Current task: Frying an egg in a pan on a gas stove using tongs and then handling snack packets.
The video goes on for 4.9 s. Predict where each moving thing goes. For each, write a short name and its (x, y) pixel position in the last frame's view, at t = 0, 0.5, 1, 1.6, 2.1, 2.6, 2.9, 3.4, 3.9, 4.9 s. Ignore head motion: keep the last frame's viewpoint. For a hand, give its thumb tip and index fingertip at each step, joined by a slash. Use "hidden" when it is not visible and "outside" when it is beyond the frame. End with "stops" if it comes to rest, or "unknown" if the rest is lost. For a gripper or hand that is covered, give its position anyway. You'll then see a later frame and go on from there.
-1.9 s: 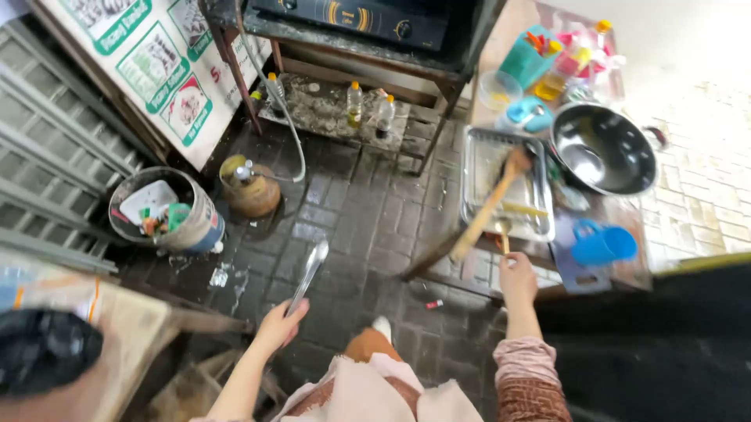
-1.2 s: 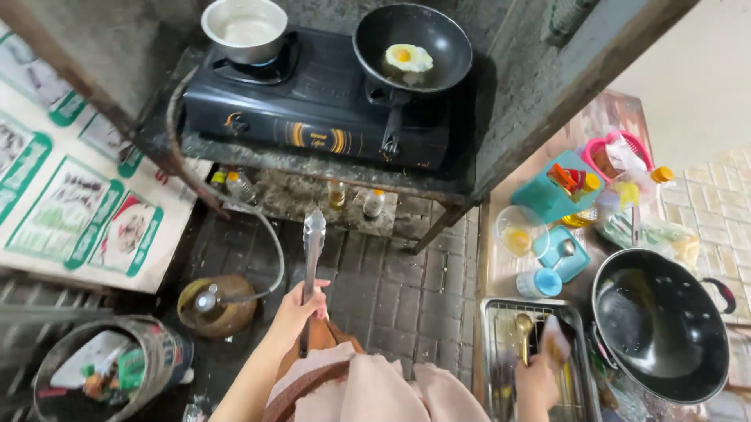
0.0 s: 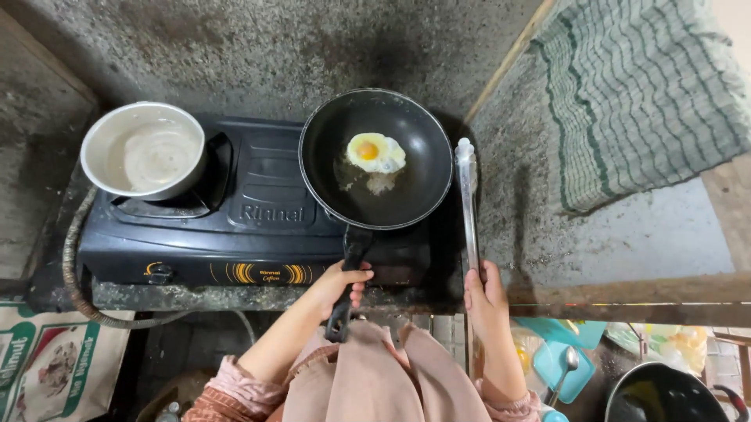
metal tongs: (471, 217) (470, 217) (474, 224) (424, 215) (418, 205) (408, 195) (405, 198) (398, 196) (422, 194) (437, 194)
black frying pan: (375, 159) (373, 162) (368, 178) (381, 175) (377, 171) stops
fried egg: (375, 152) (374, 153) (372, 171) (382, 167) (377, 163) (374, 163) stops
left hand: (372, 274)/(367, 267) (357, 292)/(354, 278) (329, 313)/(329, 299) (353, 298)/(352, 285) (353, 290)/(353, 278) (354, 288)/(353, 277) stops
right hand: (474, 271)/(471, 263) (476, 274)/(471, 266) (478, 287)/(471, 275) (443, 249)/(452, 224) (434, 236)/(442, 211) (422, 226)/(430, 198) (420, 231)/(427, 200) (399, 217)/(412, 190) (433, 225)/(442, 196) (459, 228)/(462, 194)

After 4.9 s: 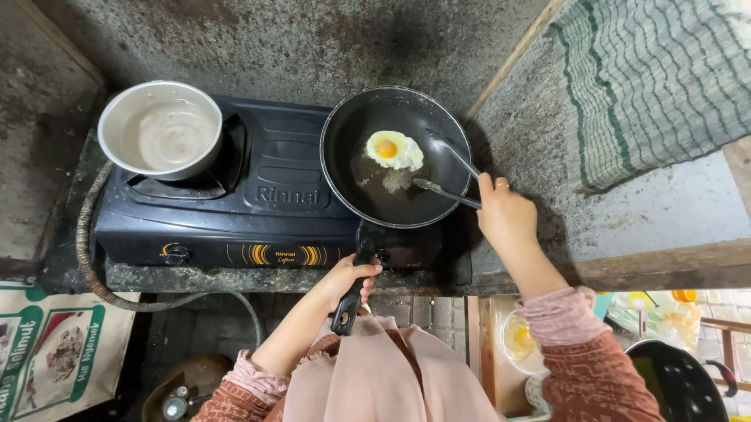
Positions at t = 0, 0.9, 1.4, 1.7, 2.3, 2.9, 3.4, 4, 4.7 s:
metal tongs: (462, 181) (468, 178) (462, 165) (465, 161) (480, 168) (474, 167) (463, 178) (406, 173) (399, 173)
right hand: (483, 214)/(488, 181) (486, 211)/(492, 179) (476, 196)/(483, 165) (483, 194)/(488, 162) (491, 201)/(504, 165) (492, 194)/(508, 190) (480, 207)/(493, 201) (412, 200)/(424, 179) (402, 201)/(417, 179)

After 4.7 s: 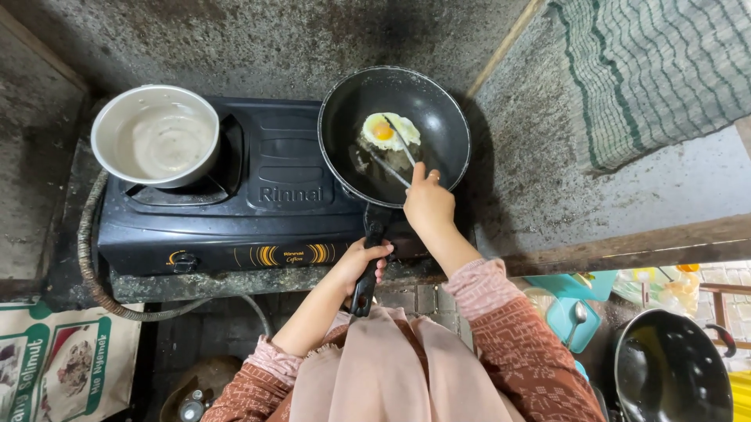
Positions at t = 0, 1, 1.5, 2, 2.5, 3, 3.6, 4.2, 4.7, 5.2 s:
metal tongs: (404, 165) (411, 168) (421, 170) (425, 167) (426, 165) (436, 158) (450, 166) (462, 148) (466, 150) (475, 147)
black frying pan: (393, 137) (392, 137) (393, 137) (394, 138) (395, 138) (397, 138) (398, 138) (399, 140) (401, 141) (385, 151)
fried egg: (390, 131) (389, 131) (388, 131) (390, 132) (391, 132) (392, 132) (393, 132) (396, 134) (398, 134) (386, 150)
left hand: (393, 248)/(386, 245) (393, 248)/(387, 246) (388, 243)/(385, 243) (388, 244)/(385, 242) (388, 243)/(386, 243) (389, 243)/(387, 243) (390, 242)/(387, 242) (390, 244)/(388, 243) (391, 239)/(389, 243) (367, 245)/(359, 245)
right hand: (409, 193)/(423, 170) (424, 198)/(434, 175) (440, 198)/(442, 179) (445, 191)/(445, 172) (445, 192)/(446, 168) (453, 188)/(456, 162) (463, 198)/(472, 169) (468, 177)/(489, 161) (486, 178)/(496, 179) (504, 193)/(506, 191)

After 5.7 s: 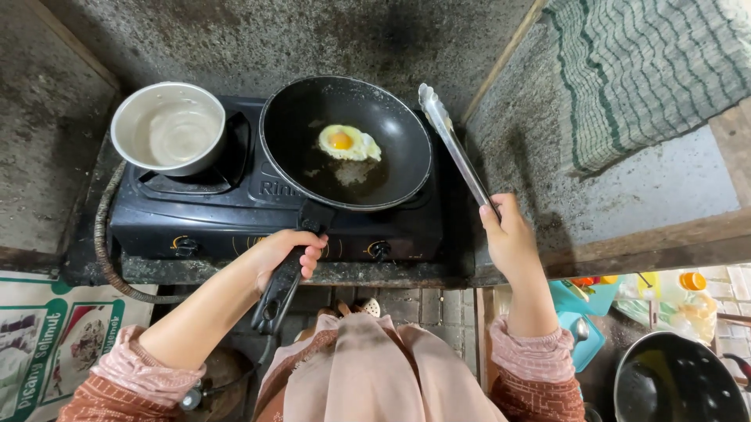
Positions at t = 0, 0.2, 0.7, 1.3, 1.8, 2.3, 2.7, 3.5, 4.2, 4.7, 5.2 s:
metal tongs: (460, 156) (459, 156) (468, 157) (470, 168) (463, 170) (458, 130) (444, 159) (413, 179) (376, 154) hidden hidden
black frying pan: (346, 143) (348, 139) (371, 132) stops
fried egg: (349, 143) (350, 137) (374, 133) stops
left hand: (323, 243)/(324, 241) (324, 243)/(323, 241) (354, 227)/(352, 225) (379, 234)/(375, 227) (380, 229)/(375, 231) (362, 239)/(366, 235) (337, 259)/(341, 250) (308, 290)/(317, 270) (230, 311)/(251, 293) outside/(111, 399) outside
right hand: (489, 208)/(491, 205) (488, 208)/(491, 205) (495, 208)/(498, 205) (491, 218)/(496, 214) (473, 218)/(483, 214) (478, 184)/(491, 179) (463, 199)/(474, 198) (430, 221)/(436, 230) (390, 195)/(412, 174) unknown

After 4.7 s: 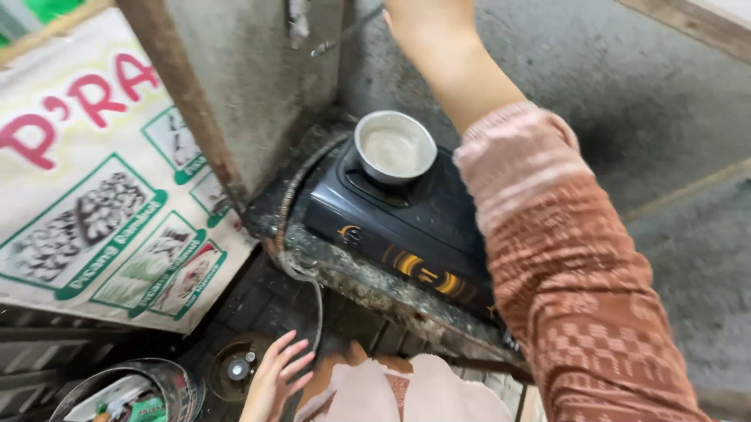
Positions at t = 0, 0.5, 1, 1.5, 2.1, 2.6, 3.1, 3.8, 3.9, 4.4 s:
left hand: (289, 344)/(295, 332) (220, 363)/(231, 353) (385, 336)/(392, 334) outside outside outside outside unknown

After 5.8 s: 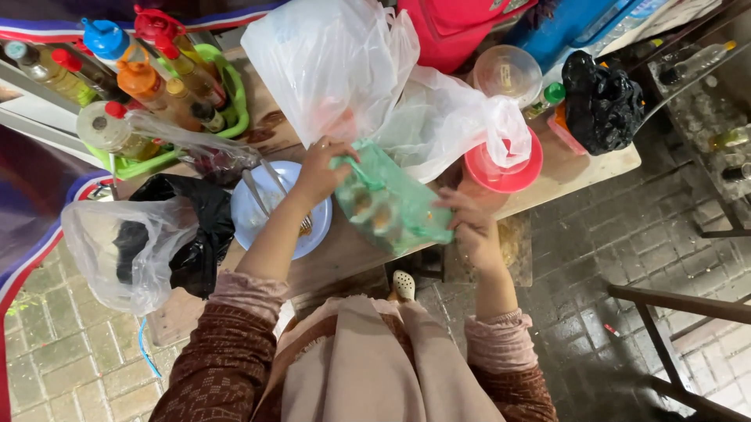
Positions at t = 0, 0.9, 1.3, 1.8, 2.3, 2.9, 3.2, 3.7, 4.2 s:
green plastic bag: (390, 199) (384, 200) (377, 199) (382, 193) (384, 193) (392, 219) (392, 219) (392, 219) hidden
bunch of orange and white noodle packets: hidden hidden hidden hidden (376, 201) (378, 170) (373, 174) (596, 268) outside
small red, white and yellow snack packet: hidden hidden hidden hidden (399, 219) (461, 201) (512, 224) (634, 327) outside
left hand: (351, 168)/(356, 156) (362, 261)/(364, 255) (356, 224)/(356, 211) (373, 223)/(368, 216) (388, 227)/(369, 221) (367, 205)/(347, 176) (368, 227)/(333, 166) (594, 263)/(588, 225) outside
right hand: (456, 231)/(447, 233) (391, 233)/(383, 227) (373, 241)/(383, 201) (391, 251)/(405, 214) (406, 251)/(401, 229) (484, 198)/(484, 177) (546, 234)/(518, 225) (662, 340)/(632, 328) outside

